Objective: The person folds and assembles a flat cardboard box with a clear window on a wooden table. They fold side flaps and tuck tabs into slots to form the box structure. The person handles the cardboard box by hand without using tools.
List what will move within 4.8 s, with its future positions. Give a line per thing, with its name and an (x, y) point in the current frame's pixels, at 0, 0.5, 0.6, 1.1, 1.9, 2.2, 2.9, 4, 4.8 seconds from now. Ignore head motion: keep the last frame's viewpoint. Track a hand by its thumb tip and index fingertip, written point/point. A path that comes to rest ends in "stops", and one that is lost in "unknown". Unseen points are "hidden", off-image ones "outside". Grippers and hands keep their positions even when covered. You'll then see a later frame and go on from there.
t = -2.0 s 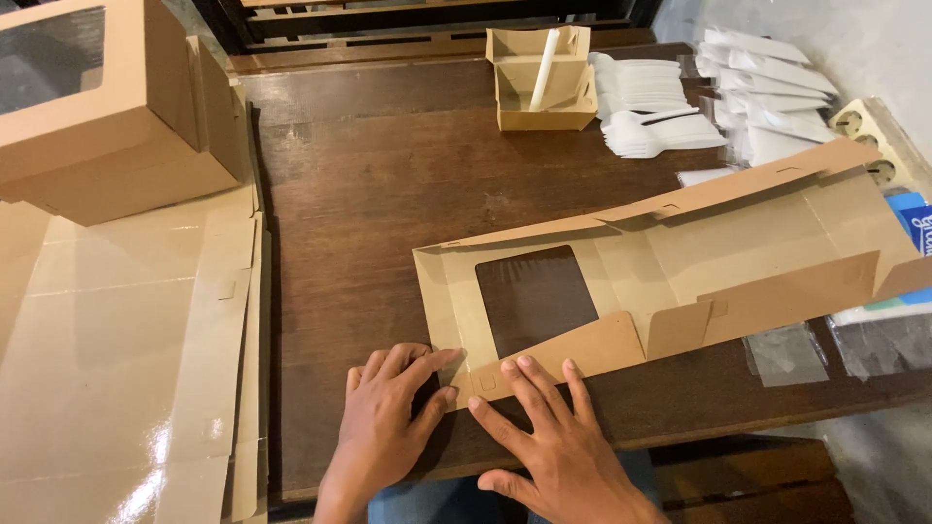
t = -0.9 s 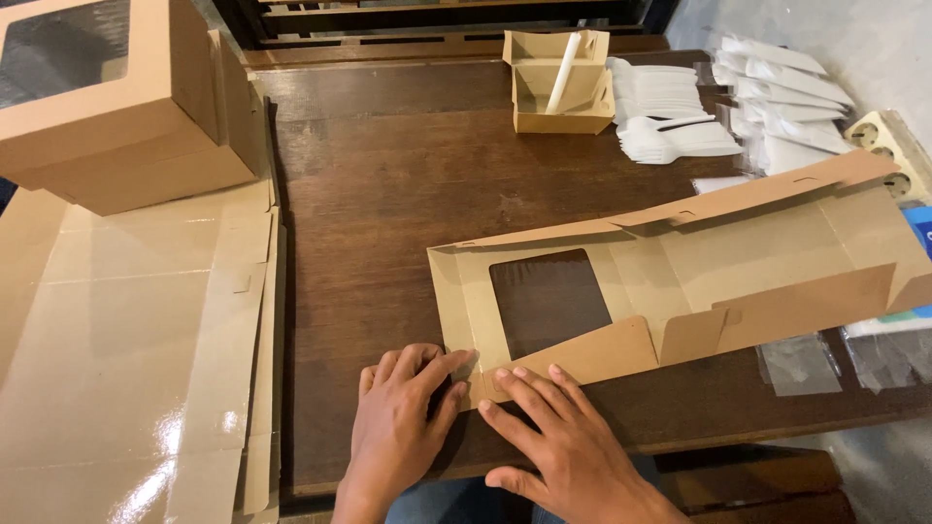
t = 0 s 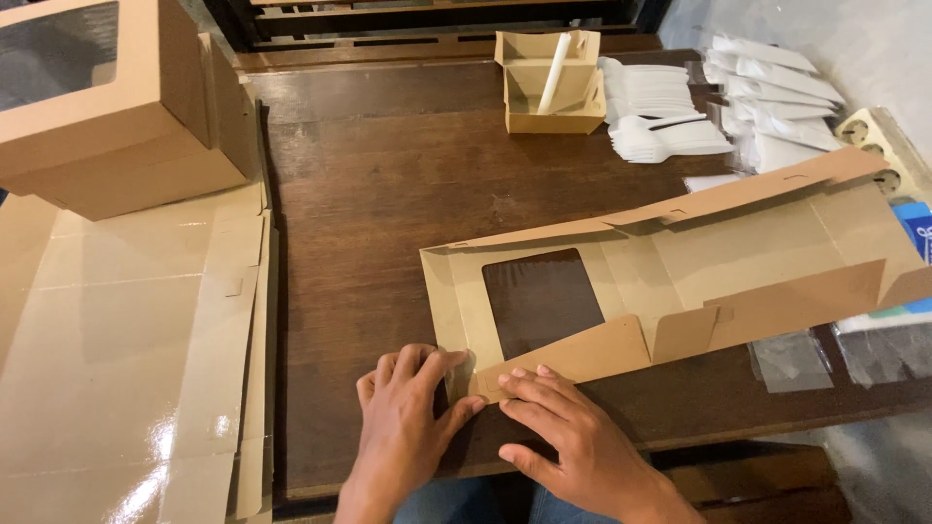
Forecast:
left hand: (480, 399)/(464, 357) (452, 402)/(466, 361) (451, 402)/(466, 361) (440, 391)/(467, 359) (457, 390)/(465, 359) (457, 390)/(464, 360) (483, 397)/(463, 357) (445, 383)/(464, 359) (479, 398)/(462, 354)
right hand: (501, 448)/(499, 405) (495, 455)/(489, 403) (490, 457)/(485, 404) (465, 471)/(462, 410) (467, 462)/(467, 410) (483, 449)/(483, 406) (502, 440)/(501, 406) (463, 466)/(462, 411) (471, 489)/(464, 438)

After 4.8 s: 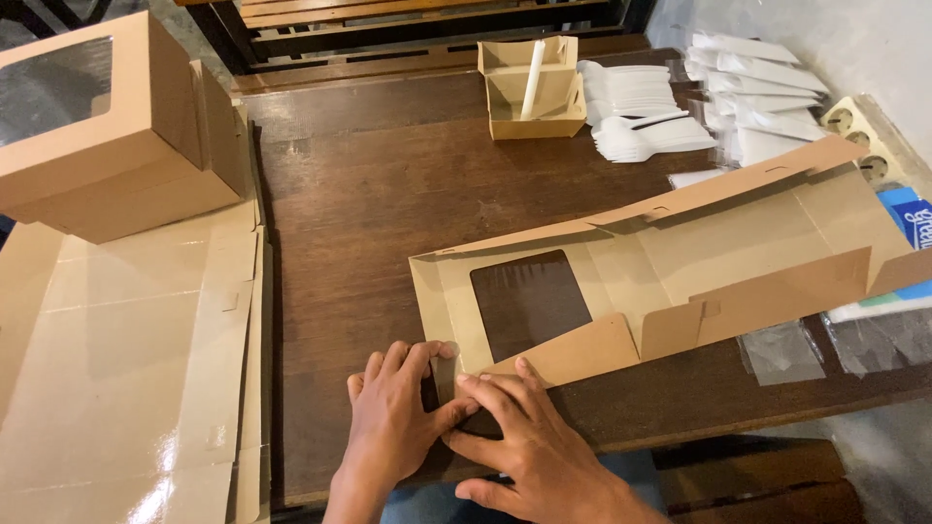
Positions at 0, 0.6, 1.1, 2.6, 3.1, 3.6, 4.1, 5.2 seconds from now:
left hand: (471, 401)/(452, 358) (444, 403)/(452, 363) (483, 393)/(448, 354) (479, 396)/(440, 366) (450, 407)/(446, 367) (459, 396)/(448, 366) (461, 404)/(443, 365) (476, 406)/(441, 367)
right hand: (459, 490)/(454, 441) (453, 459)/(453, 418) (453, 485)/(446, 433) (448, 477)/(446, 436) (466, 450)/(468, 407) (447, 463)/(450, 430) (452, 475)/(448, 438) (455, 483)/(455, 428)

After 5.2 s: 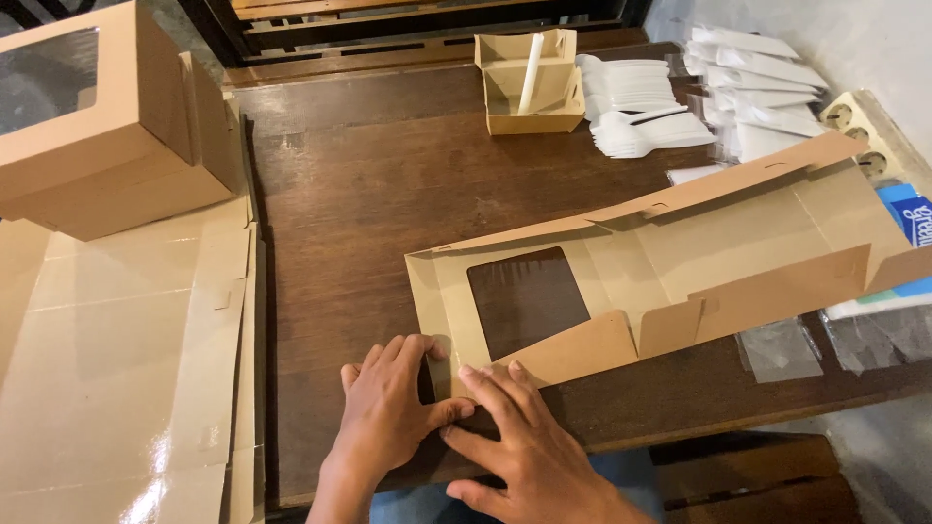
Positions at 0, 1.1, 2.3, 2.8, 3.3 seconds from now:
left hand: (474, 405)/(438, 365) (480, 399)/(434, 368) (477, 405)/(434, 366) (449, 407)/(442, 365) (475, 390)/(438, 367)
right hand: (452, 483)/(452, 427) (444, 478)/(446, 435) (444, 485)/(444, 440) (460, 446)/(466, 404) (440, 475)/(441, 432)

